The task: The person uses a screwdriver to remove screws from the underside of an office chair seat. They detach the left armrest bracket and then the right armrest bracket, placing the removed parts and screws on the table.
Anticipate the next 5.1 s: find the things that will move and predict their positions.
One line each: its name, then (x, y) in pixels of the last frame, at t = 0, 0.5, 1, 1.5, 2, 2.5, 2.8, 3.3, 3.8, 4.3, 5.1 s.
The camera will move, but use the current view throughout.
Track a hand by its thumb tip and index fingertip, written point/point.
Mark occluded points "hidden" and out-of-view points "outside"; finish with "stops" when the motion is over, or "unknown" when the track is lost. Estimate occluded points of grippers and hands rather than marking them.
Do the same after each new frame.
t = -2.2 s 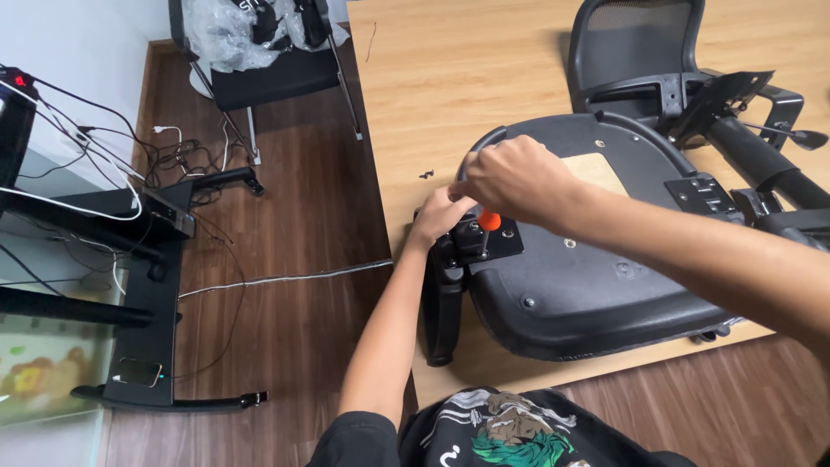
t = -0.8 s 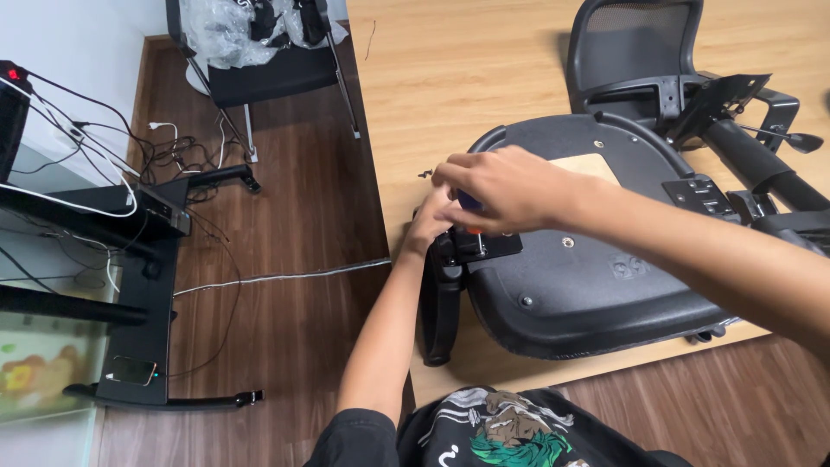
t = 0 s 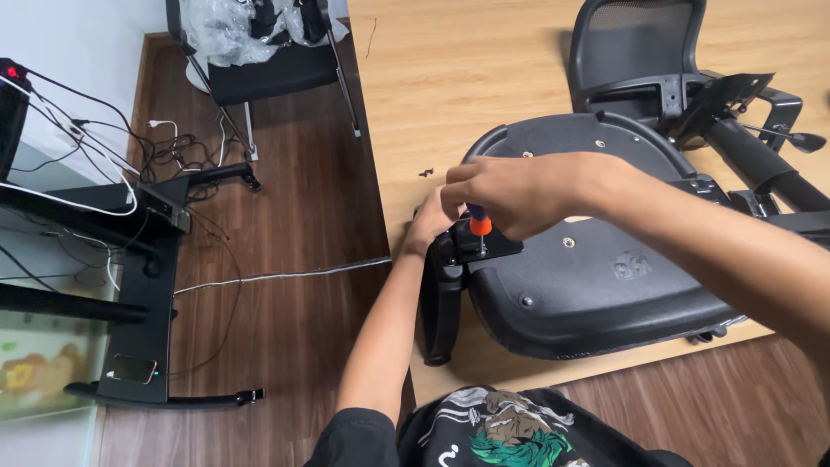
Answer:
orange and blue screwdriver: (480, 224) (483, 219) (478, 220) (472, 228) (481, 217) (481, 221) (478, 222) (479, 220) (480, 206) (497, 181) (509, 155)
small black screw: (482, 252) (481, 252) (483, 250) (481, 252) (483, 252) (485, 257) (485, 255) (486, 254) (483, 256) (497, 230) (479, 183)
left hand: (465, 200)/(464, 197) (470, 197)/(471, 198) (464, 199)/(468, 197) (464, 198)/(464, 189) (472, 200)/(471, 198) (476, 194)/(483, 192) (470, 197)/(473, 189) (471, 191)/(472, 198) (471, 194)/(466, 206) (477, 193)/(469, 203) (482, 191)/(471, 208)
right hand: (483, 216)/(459, 206) (490, 210)/(463, 198) (475, 212)/(458, 202) (463, 210)/(458, 200) (475, 199)/(452, 194) (457, 194)/(469, 187) (480, 221)/(458, 207) (478, 218)/(457, 200) (480, 193)/(451, 177) (496, 166)/(470, 145) (511, 135)/(519, 123)

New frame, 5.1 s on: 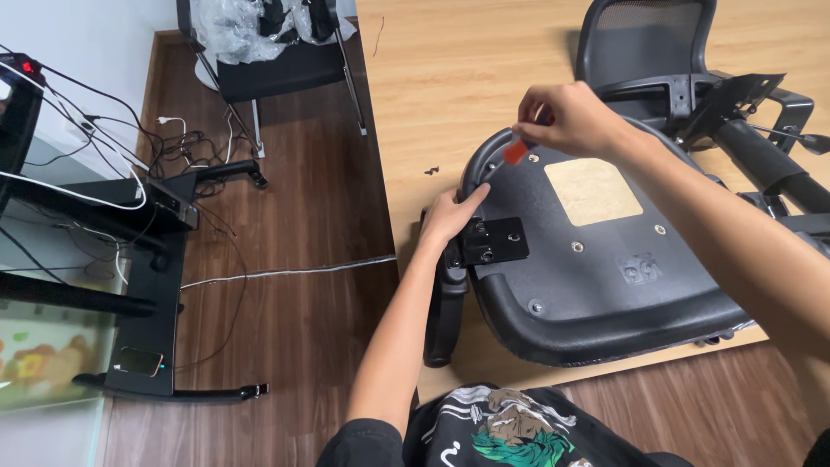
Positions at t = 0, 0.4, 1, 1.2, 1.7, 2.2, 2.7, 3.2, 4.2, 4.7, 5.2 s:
orange and blue screwdriver: (516, 152) (548, 163) (479, 171) (474, 152) (424, 150) (416, 157) (433, 111) (474, 169) (461, 155) (559, 130) (627, 134)
black chair seat: (607, 241) (606, 239) (599, 231) (592, 223) (567, 201) (551, 188) (573, 206) (590, 235) (587, 246) (584, 251) (582, 253)
black loop armrest with bracket: (453, 274) (452, 272) (451, 271) (448, 270) (439, 272) (429, 263) (435, 268) (435, 279) (428, 285) (425, 287) (420, 285)
small black screw: (485, 180) (491, 176) (424, 162) (414, 146) (378, 155) (434, 163) stops
left hand: (487, 188)/(476, 204) (485, 187)/(471, 202) (489, 198)/(474, 205) (486, 198)/(466, 201) (473, 196)/(448, 191) (464, 192)/(446, 190) (470, 193)/(450, 187) (469, 203)/(456, 203) (464, 215)/(453, 210) (459, 218)/(449, 211) (455, 221)/(446, 217)
right hand: (519, 131)/(527, 119) (561, 179)/(558, 163) (481, 186)/(480, 175) (479, 167)/(482, 160) (433, 155)/(433, 148) (430, 157)/(425, 153) (436, 123)/(434, 118) (482, 184)/(464, 165) (478, 167)/(463, 149) (553, 150)/(562, 133) (614, 151)/(620, 145)

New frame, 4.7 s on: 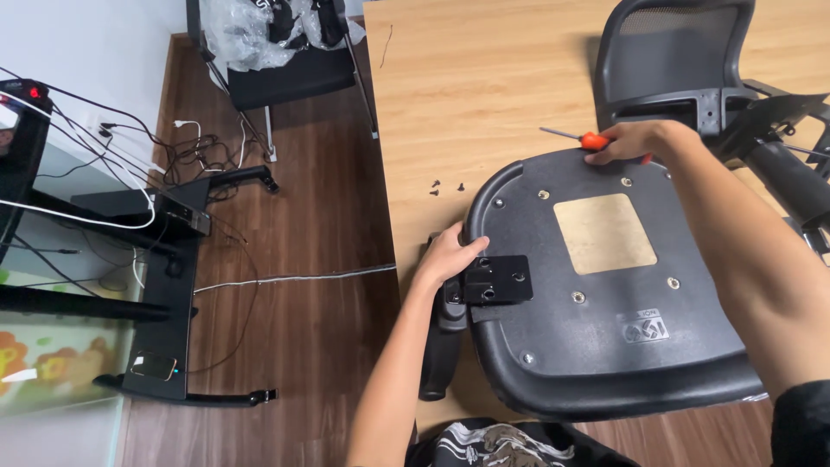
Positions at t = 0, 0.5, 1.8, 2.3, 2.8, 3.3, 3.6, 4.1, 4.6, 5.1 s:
orange and blue screwdriver: (593, 141) (667, 146) (648, 158) (518, 211) (526, 182) (492, 142) (488, 145) (491, 150) (677, 164) (686, 175)
black chair seat: (617, 275) (615, 276) (599, 285) (606, 277) (606, 277) (606, 277) (606, 277) (606, 277) (614, 273) (616, 277)
black loop armrest with bracket: (450, 307) (446, 303) (452, 295) (459, 267) (456, 230) (467, 93) (468, 96) (459, 100) (472, 94) (472, 94)
black loop armrest with bracket: (760, 240) (760, 240) (760, 240) (760, 240) (760, 240) (760, 240) (760, 240) (760, 240) (798, 208) outside
left hand: (486, 239)/(475, 228) (481, 240)/(472, 234) (467, 232)/(469, 204) (459, 218)/(448, 203) (475, 207)/(477, 210) (476, 124)/(468, 106) (475, 133)/(473, 108) (467, 141)/(465, 113) (532, 183)/(526, 166) (543, 207)/(515, 175)
right hand: (585, 164)/(595, 143) (653, 165)/(658, 157) (637, 183)/(638, 166) (508, 235)/(500, 230) (512, 210)/(507, 207) (476, 157)/(476, 150) (477, 154)/(478, 153) (488, 161)/(481, 152) (663, 176)/(666, 164) (669, 194)/(683, 179)

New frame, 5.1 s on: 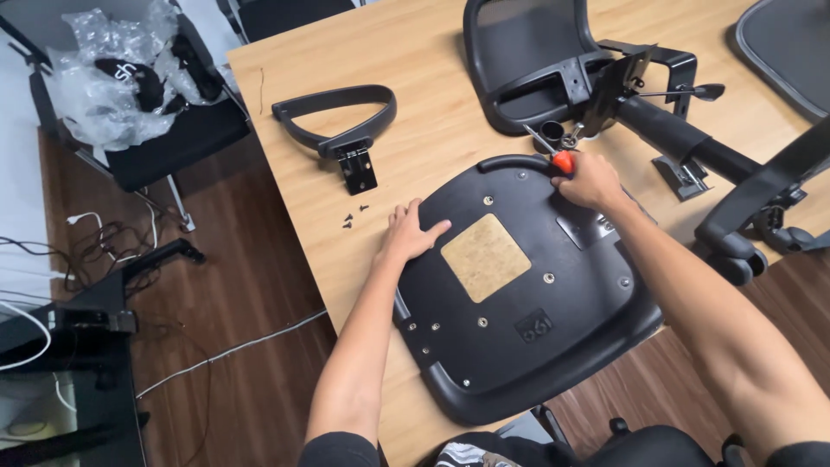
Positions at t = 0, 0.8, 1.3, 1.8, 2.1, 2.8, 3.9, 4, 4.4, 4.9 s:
orange and blue screwdriver: (563, 161) (448, 204) (490, 192) (523, 225) (513, 223) hidden hidden hidden (456, 232) (477, 225)
black chair seat: (521, 285) (497, 339) (478, 348) (487, 341) (494, 346) stops
black loop armrest with bracket: (597, 226) (467, 191) (450, 207) (459, 196) (457, 203) (439, 203) (434, 203) (435, 203) (415, 205) (427, 206)
left hand: (447, 226)/(415, 200) (416, 268)/(408, 253) (426, 247)/(393, 218) (478, 241)/(439, 215) (488, 247)/(447, 224) (487, 247)/(457, 220) (476, 228)/(448, 219) (477, 230)/(448, 221) (471, 227)/(453, 211) (479, 231)/(452, 222)
right hand: (553, 183)/(562, 165) (455, 224)/(442, 203) (489, 209)/(486, 195) (533, 240)/(534, 216) (522, 235)/(523, 215) (480, 205)/(491, 206) (453, 199)/(479, 188) (456, 198)/(476, 187) (453, 237)/(444, 220) (482, 217)/(465, 200)

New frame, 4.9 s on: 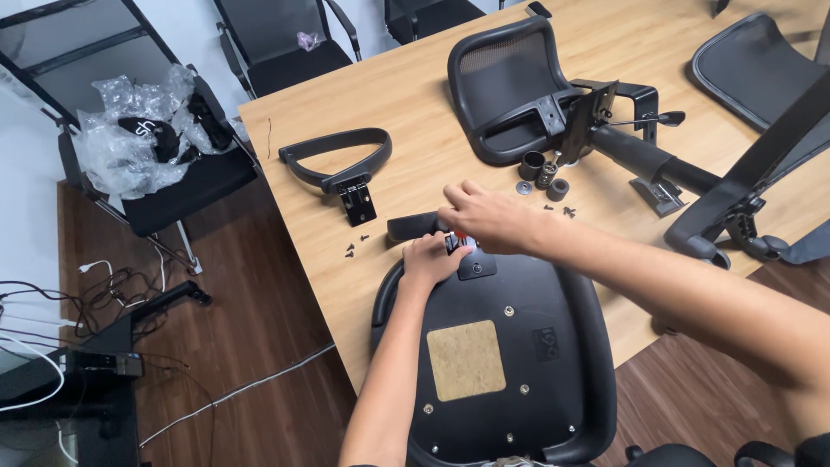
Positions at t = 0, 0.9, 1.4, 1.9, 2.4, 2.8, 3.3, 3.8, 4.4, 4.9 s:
left hand: (471, 251)/(446, 244) (467, 251)/(445, 244) (468, 251)/(445, 243) (469, 249)/(437, 243) (451, 249)/(448, 240) stops
right hand: (471, 233)/(455, 218) (472, 245)/(458, 235) (440, 224)/(452, 215) (440, 211)/(464, 198) (466, 234)/(452, 222) (453, 213)/(469, 202) (441, 209)/(455, 194) (448, 240)/(438, 223) (453, 236)/(439, 212) (455, 232)/(439, 209)

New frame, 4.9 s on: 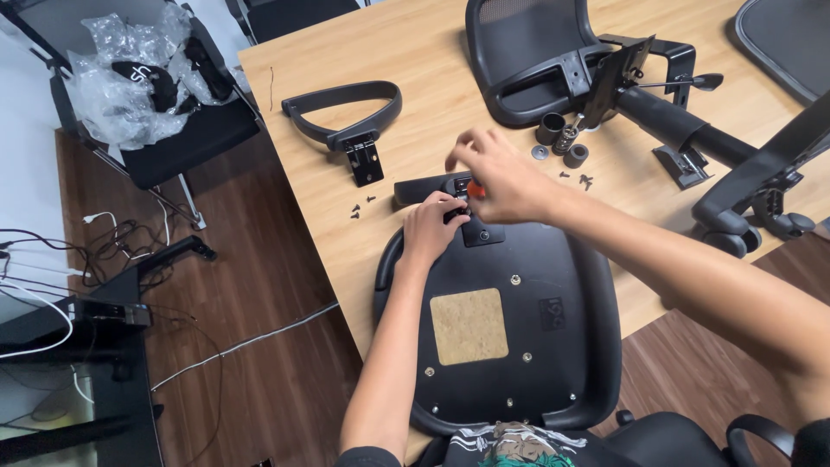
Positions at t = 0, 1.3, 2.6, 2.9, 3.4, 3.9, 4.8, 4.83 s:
orange and blue screwdriver: (476, 189) (462, 189) (461, 200) (456, 191) (407, 179) (398, 193) (517, 186) (522, 187)
black loop armrest with bracket: (436, 187) (424, 191) (423, 193) (419, 193) (432, 165) (432, 165) (476, 190) (479, 190)
small black screw: (468, 210) (462, 213) (462, 212) (460, 210) (375, 196) (375, 209) (376, 230) (376, 230)
left hand: (468, 217)/(460, 206) (469, 218)/(457, 209) (465, 219)/(457, 211) (466, 215)/(453, 206) (380, 198)/(375, 193) (368, 232)/(369, 228) (495, 227)/(458, 175) (499, 230)/(462, 173)
right hand: (471, 195)/(455, 170) (468, 189)/(448, 172) (437, 193)/(453, 162) (460, 185)/(448, 170) (419, 177)/(409, 158) (407, 193)/(407, 176) (532, 175)/(533, 153) (536, 179)/(537, 157)

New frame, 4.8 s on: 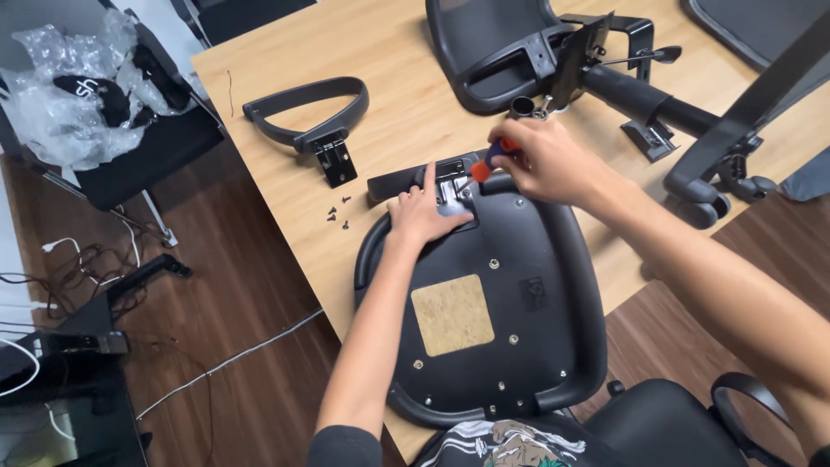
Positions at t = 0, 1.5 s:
orange and blue screwdriver: (481, 170) (462, 179)
black loop armrest with bracket: (434, 178) (410, 188)
right hand: (494, 161)/(493, 138) (449, 173)/(482, 168)

